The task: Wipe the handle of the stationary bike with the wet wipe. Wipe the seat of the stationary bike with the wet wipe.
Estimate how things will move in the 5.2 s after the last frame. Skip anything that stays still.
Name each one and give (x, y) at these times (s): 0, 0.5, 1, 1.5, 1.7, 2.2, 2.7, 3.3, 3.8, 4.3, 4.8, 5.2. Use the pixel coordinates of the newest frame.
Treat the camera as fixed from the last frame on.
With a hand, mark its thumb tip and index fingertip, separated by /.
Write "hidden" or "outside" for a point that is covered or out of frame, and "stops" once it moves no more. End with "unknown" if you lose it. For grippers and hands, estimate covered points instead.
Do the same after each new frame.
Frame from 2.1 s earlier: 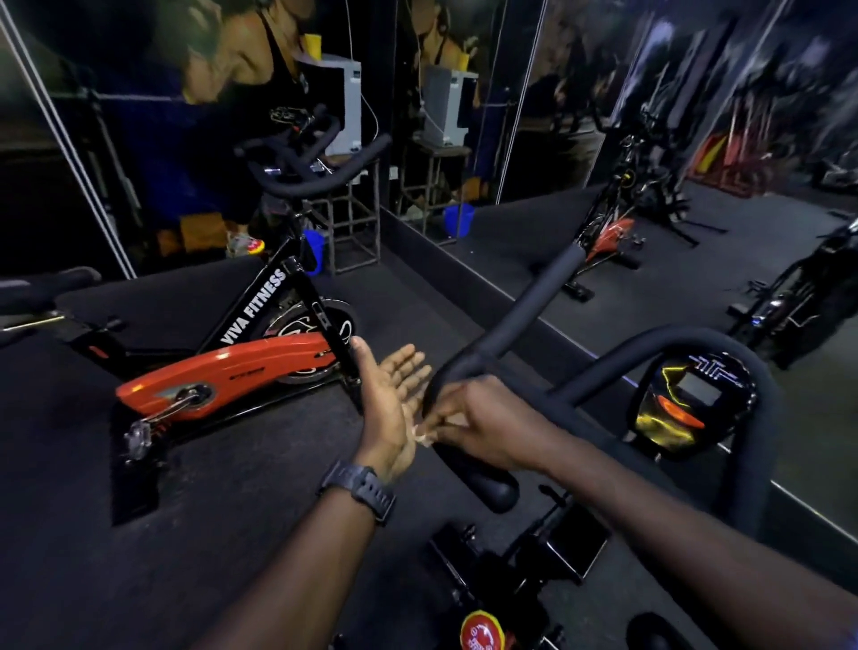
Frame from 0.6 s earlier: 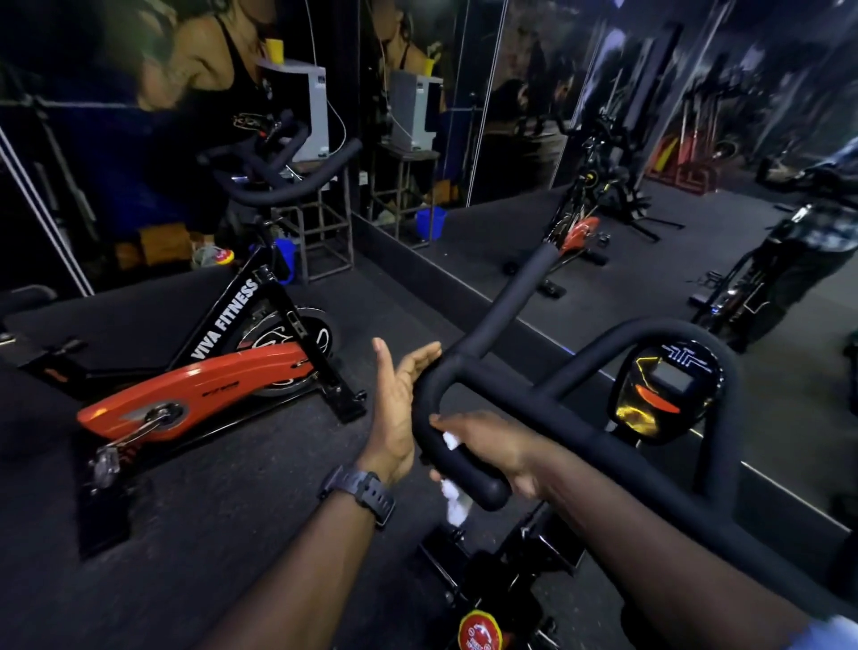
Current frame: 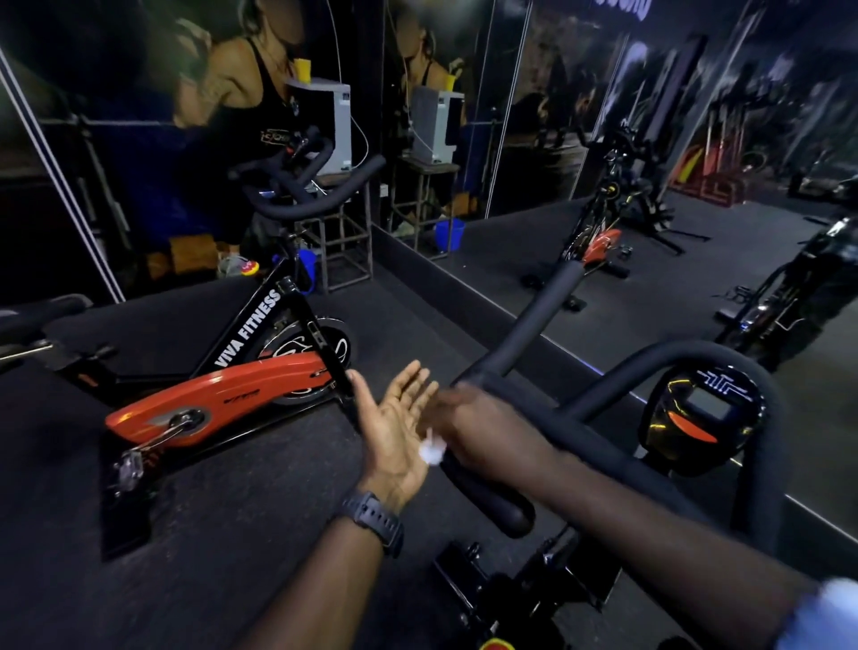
white wet wipe: (432, 450) (480, 383) (518, 329) (580, 310) (562, 331) (587, 255) (453, 380) (506, 438) (545, 443) outside hidden hidden
left hand: (356, 369)/(423, 361) (482, 324)/(488, 329) (501, 326)/(512, 331) (504, 331)/(516, 336) (498, 329)/(513, 336) (496, 320)/(511, 337) (424, 323)/(464, 325) (499, 400)/(529, 402) (524, 415)/(547, 426) outside unknown
right hand: (445, 433)/(430, 434) (497, 352)/(503, 352) (531, 313)/(528, 319) (555, 303)/(535, 304) (532, 340)/(523, 339) (578, 267)/(580, 268) (459, 389)/(453, 367) (493, 443)/(479, 472) (529, 441)/(514, 432) outside unknown

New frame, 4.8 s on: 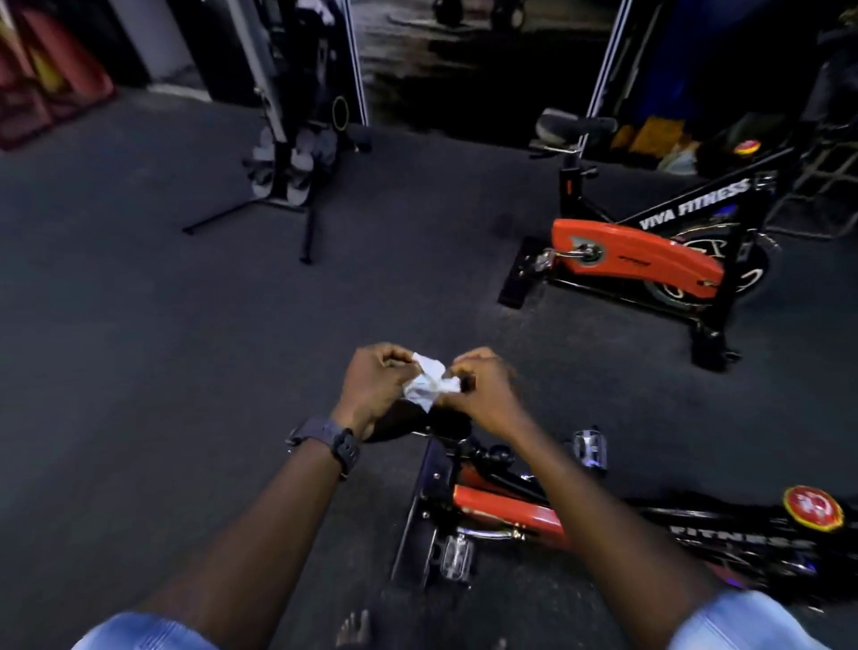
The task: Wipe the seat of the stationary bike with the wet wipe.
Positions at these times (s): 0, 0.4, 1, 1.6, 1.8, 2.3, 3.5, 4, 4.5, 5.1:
white wet wipe: (429, 383) (379, 388) (395, 380) (328, 414) (375, 386) (318, 419) (446, 431) (426, 428) (501, 377) (421, 355)
left hand: (416, 372)/(417, 369) (353, 353)/(366, 369) (333, 329)/(358, 352) (323, 313)/(357, 347) (333, 327)/(362, 355) (372, 328)/(405, 360) (379, 343)/(404, 375) (378, 344)/(405, 374) (377, 337)/(404, 372) (331, 319)/(358, 337)
right hand: (436, 403)/(442, 386) (389, 407)/(396, 396) (411, 408)/(397, 387) (343, 425)/(335, 410) (383, 399)/(380, 386) (331, 438)/(326, 422) (435, 432)/(437, 428) (383, 394)/(422, 425) (493, 389)/(515, 385) (369, 362)/(391, 348)

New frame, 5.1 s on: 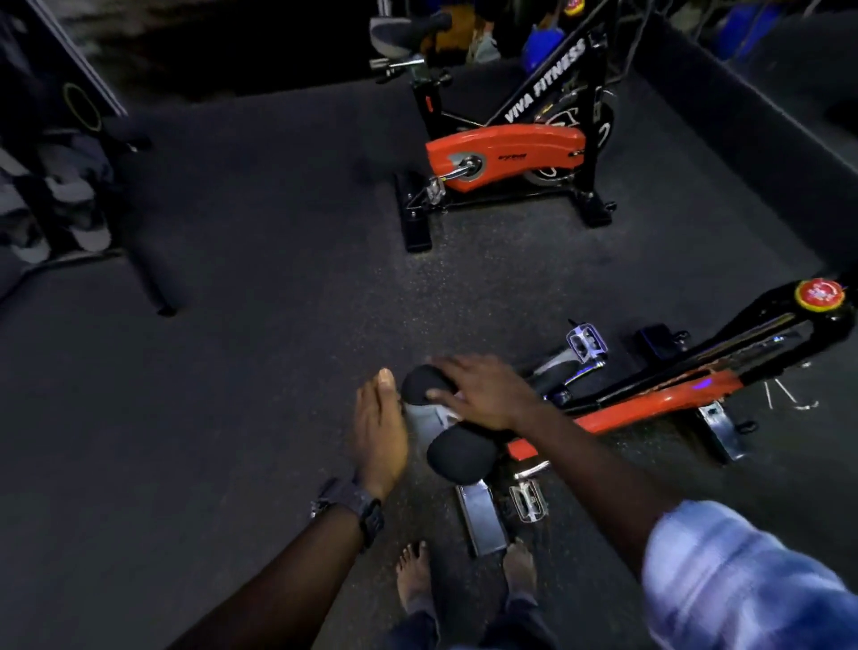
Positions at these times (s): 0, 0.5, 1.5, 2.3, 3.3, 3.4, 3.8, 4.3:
white wet wipe: (473, 347) (394, 368) (404, 439) (507, 449) (494, 367) (497, 367) (566, 355) (600, 292)
left hand: (384, 370)/(394, 368) (328, 374)/(352, 379) (365, 349)/(403, 372) (396, 343)/(416, 373) (482, 315)/(483, 366) (508, 316)/(500, 365) (559, 312)/(555, 372) (590, 218)/(594, 273)
right hand: (429, 388)/(429, 358) (401, 435)/(392, 414) (427, 438)/(412, 434) (508, 454)/(510, 443) (504, 381)/(502, 385) (503, 386)/(500, 386) (563, 356)/(564, 353) (594, 292)/(594, 291)

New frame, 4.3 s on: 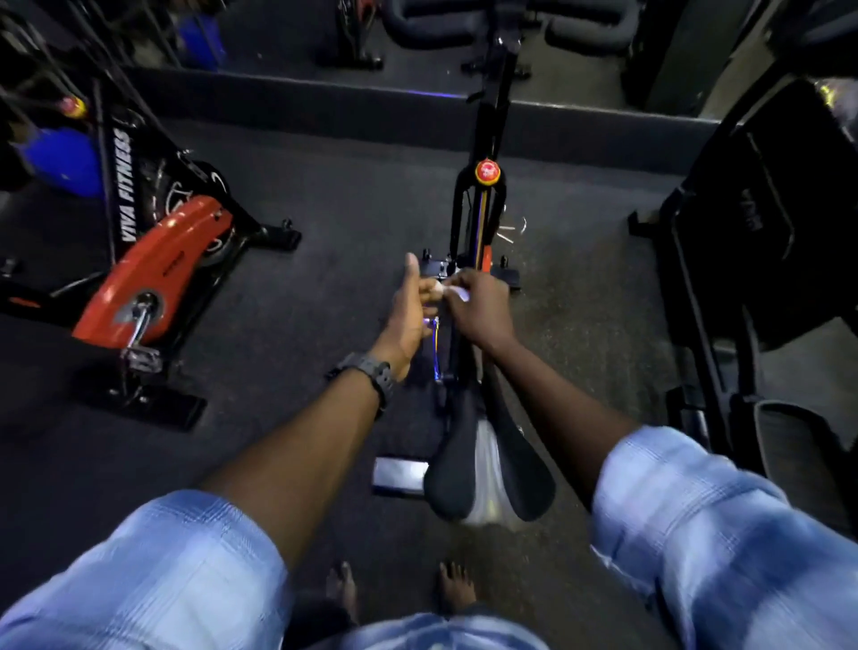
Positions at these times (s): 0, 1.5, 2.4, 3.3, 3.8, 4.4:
white wet wipe: (449, 290) outside outside hidden hidden outside
left hand: (410, 258)/(452, 286) outside outside outside outside outside
right hand: (447, 294)/(444, 293) outside outside outside outside outside

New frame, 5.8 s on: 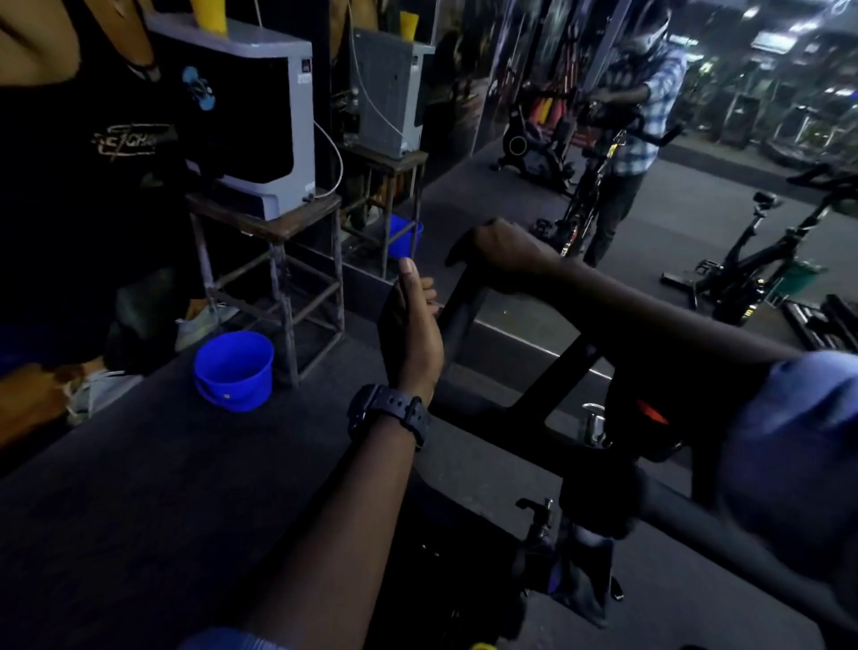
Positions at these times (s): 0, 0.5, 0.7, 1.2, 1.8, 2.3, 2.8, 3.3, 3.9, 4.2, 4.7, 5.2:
white wet wipe: hidden (427, 323) (409, 364) (423, 374) (391, 475) (405, 460) (423, 480) (425, 544) (381, 393) (431, 415) (455, 402) (464, 391)
left hand: (400, 260)/(441, 282) (343, 301)/(393, 326) (353, 300)/(410, 345) (353, 319)/(399, 353) (305, 349)/(375, 373) (331, 347)/(393, 374) (343, 348)/(401, 375) (343, 355)/(399, 379) (332, 333)/(400, 344) (362, 332)/(413, 346) (427, 305)/(466, 323) (444, 315)/(498, 339)
right hand: (470, 261)/(461, 257) (436, 314)/(437, 308) (414, 369)/(414, 367) (430, 380)/(420, 371) (398, 472)/(390, 474) (406, 466)/(400, 468) (424, 468)/(421, 499) (447, 513)/(420, 541) (408, 414)/(397, 411) (443, 419)/(443, 418) (479, 420)/(464, 406) (470, 414)/(455, 408)

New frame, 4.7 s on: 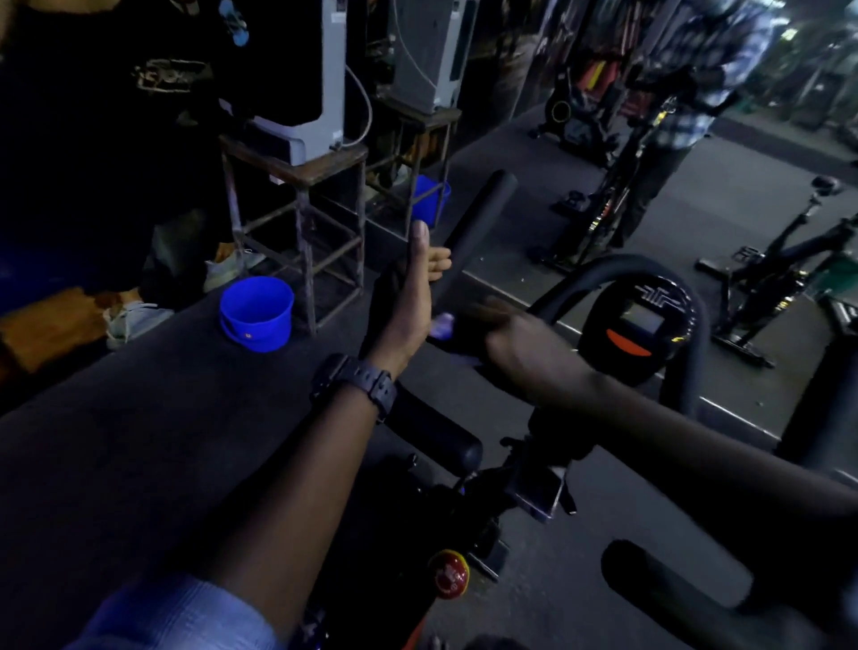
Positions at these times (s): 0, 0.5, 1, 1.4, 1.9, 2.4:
white wet wipe: (441, 326) (447, 311) hidden hidden hidden (608, 429)
left hand: (416, 221)/(459, 253) (434, 237)/(488, 270) (446, 244)/(492, 279) (443, 245)/(491, 279) (524, 263)/(554, 295) (520, 278)/(550, 300)
right hand: (460, 342)/(450, 331) (450, 330)/(438, 326) (493, 377)/(500, 353) (541, 408)/(518, 366) (567, 433)/(564, 451) (637, 449)/(617, 433)

